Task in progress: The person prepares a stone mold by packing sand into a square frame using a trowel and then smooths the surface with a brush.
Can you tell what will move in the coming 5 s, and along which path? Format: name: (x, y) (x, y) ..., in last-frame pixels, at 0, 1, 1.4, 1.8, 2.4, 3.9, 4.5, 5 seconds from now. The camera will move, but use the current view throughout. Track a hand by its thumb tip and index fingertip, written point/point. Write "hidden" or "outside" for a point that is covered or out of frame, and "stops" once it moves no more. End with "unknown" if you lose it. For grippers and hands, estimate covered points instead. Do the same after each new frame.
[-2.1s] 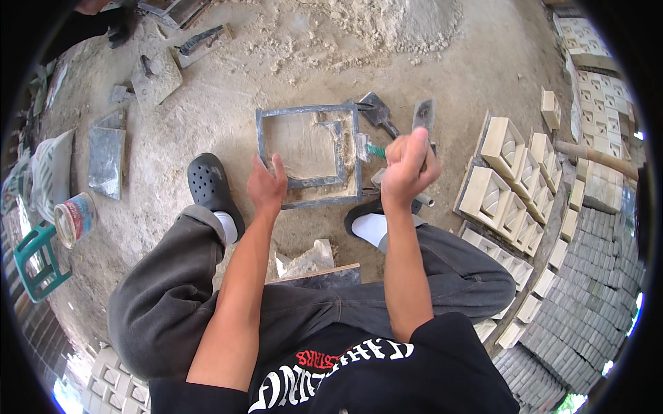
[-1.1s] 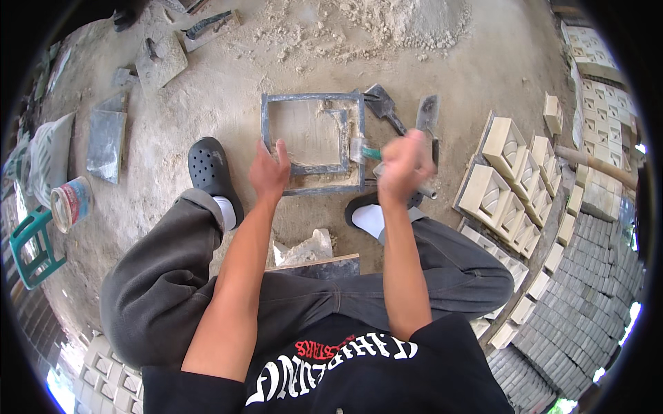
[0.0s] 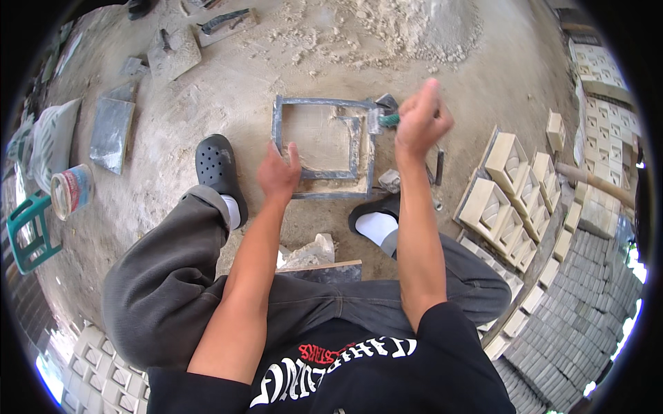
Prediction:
green-handled metal tamping tool: (390, 121) (380, 123) (390, 128) (383, 120) (386, 122) (439, 146) (412, 146) (423, 137)
left hand: (294, 145)/(275, 144) (297, 146)/(277, 144) (296, 148)/(276, 145) (294, 147)/(275, 143) (294, 144)/(274, 143) (371, 168)/(359, 127) (326, 171)/(308, 129) (324, 174)/(306, 132)
right hand: (426, 83)/(407, 113) (435, 92)/(409, 118) (439, 97)/(417, 121) (427, 88)/(408, 118) (444, 87)/(415, 113) (493, 139)/(466, 162) (457, 121)/(434, 145) (470, 113)/(449, 138)

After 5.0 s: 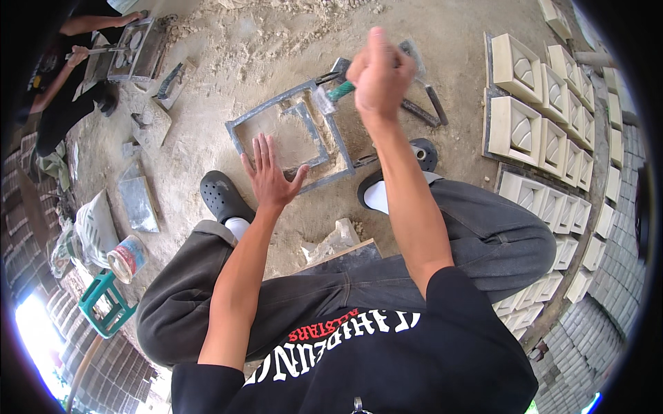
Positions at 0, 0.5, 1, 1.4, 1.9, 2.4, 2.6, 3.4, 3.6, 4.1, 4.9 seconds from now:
green-handled metal tamping tool: (341, 91) (329, 98) (323, 94) (323, 95) (284, 117) (299, 96) (300, 90) (291, 94) (277, 101) (279, 93) (261, 104)
left hand: (306, 166)/(268, 137) (300, 165)/(261, 140) (294, 163)/(255, 142) (299, 162)/(258, 140) (298, 160)/(257, 140) (302, 160)/(262, 140) stops
right hand: (380, 32)/(375, 74) (352, 40)/(351, 77) (355, 30)/(347, 74) (346, 36)/(341, 77) (277, 56)/(293, 91) (310, 31)/(319, 70) (310, 35)/(320, 74) (301, 21)/(314, 65) (278, 43)/(295, 80) (284, 40)/(299, 75) (255, 56)/(273, 88)

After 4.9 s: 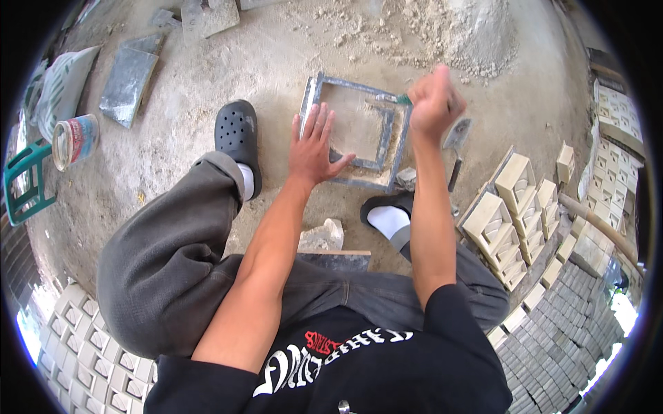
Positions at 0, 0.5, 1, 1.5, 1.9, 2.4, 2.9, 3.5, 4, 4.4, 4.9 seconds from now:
green-handled metal tamping tool: (403, 99) (414, 99) (392, 108) (403, 101) (397, 107) (444, 133) (429, 125) (415, 109) (414, 117) (412, 106) (410, 104)
right hand: (442, 70)/(424, 99) (462, 82)/(441, 109) (440, 93)/(421, 122) (444, 89)/(422, 114) (441, 92)/(422, 118) (499, 142)/(474, 160) (462, 123)/(440, 144) (449, 111)/(429, 132) (460, 111)/(438, 133) (454, 77)/(438, 105) (451, 69)/(432, 98)

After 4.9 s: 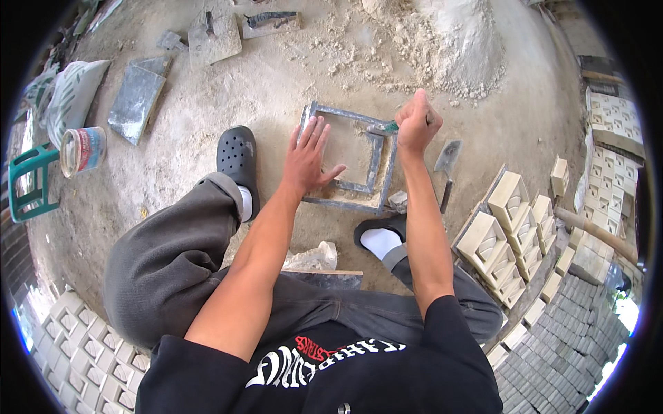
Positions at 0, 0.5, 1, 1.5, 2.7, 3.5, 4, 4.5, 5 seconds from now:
green-handled metal tamping tool: (392, 127) (376, 126) (375, 126) (390, 132) (422, 152) (410, 143) (416, 148) (407, 179) (399, 199)
right hand: (428, 91)/(412, 120) (413, 94)/(399, 124) (410, 97)/(393, 125) (433, 116)/(417, 142) (471, 135)/(452, 161) (450, 119)/(428, 142) (457, 126)/(438, 148) (438, 163)/(416, 185) (439, 189)/(413, 206)

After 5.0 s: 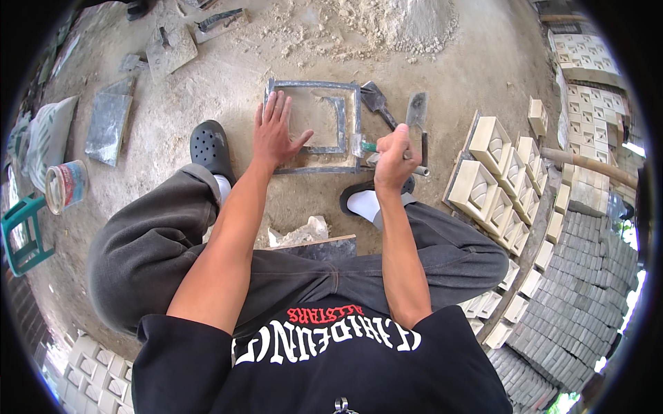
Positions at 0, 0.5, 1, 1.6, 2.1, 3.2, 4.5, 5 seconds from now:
green-handled metal tamping tool: (370, 147) (366, 160) (373, 163) (409, 166) (405, 169) (377, 143) (372, 156) (371, 147)
right hand: (407, 128)/(386, 152) (395, 149)/(384, 174) (409, 145)/(393, 170) (453, 167)/(428, 186) (443, 162)/(421, 184) (421, 123)/(397, 142) (408, 141)/(387, 162) (401, 127)/(383, 147)

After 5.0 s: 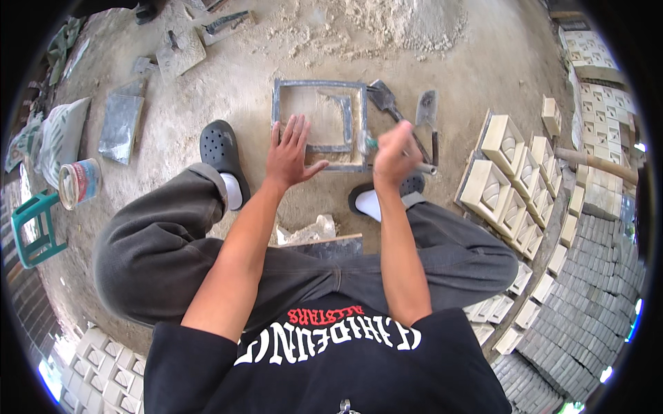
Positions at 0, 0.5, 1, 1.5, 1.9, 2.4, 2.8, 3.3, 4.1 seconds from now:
green-handled metal tamping tool: (372, 143) (370, 116) (376, 113) (371, 105) (367, 110) (368, 115) (367, 121) (366, 146) (391, 153)
left hand: (326, 162)/(307, 121) (325, 161)/(305, 120) (323, 161)/(303, 120) (325, 164)/(306, 123) (327, 161)/(307, 121) (327, 162)/(307, 121) (328, 159)/(307, 117) (327, 166)/(307, 122) (302, 185)/(304, 144)
right hand: (402, 121)/(385, 142) (419, 90)/(393, 110) (417, 83)/(397, 105) (404, 72)/(390, 96) (391, 74)/(380, 101) (398, 83)/(384, 106) (403, 92)/(385, 117) (398, 124)/(382, 149) (448, 138)/(431, 163)

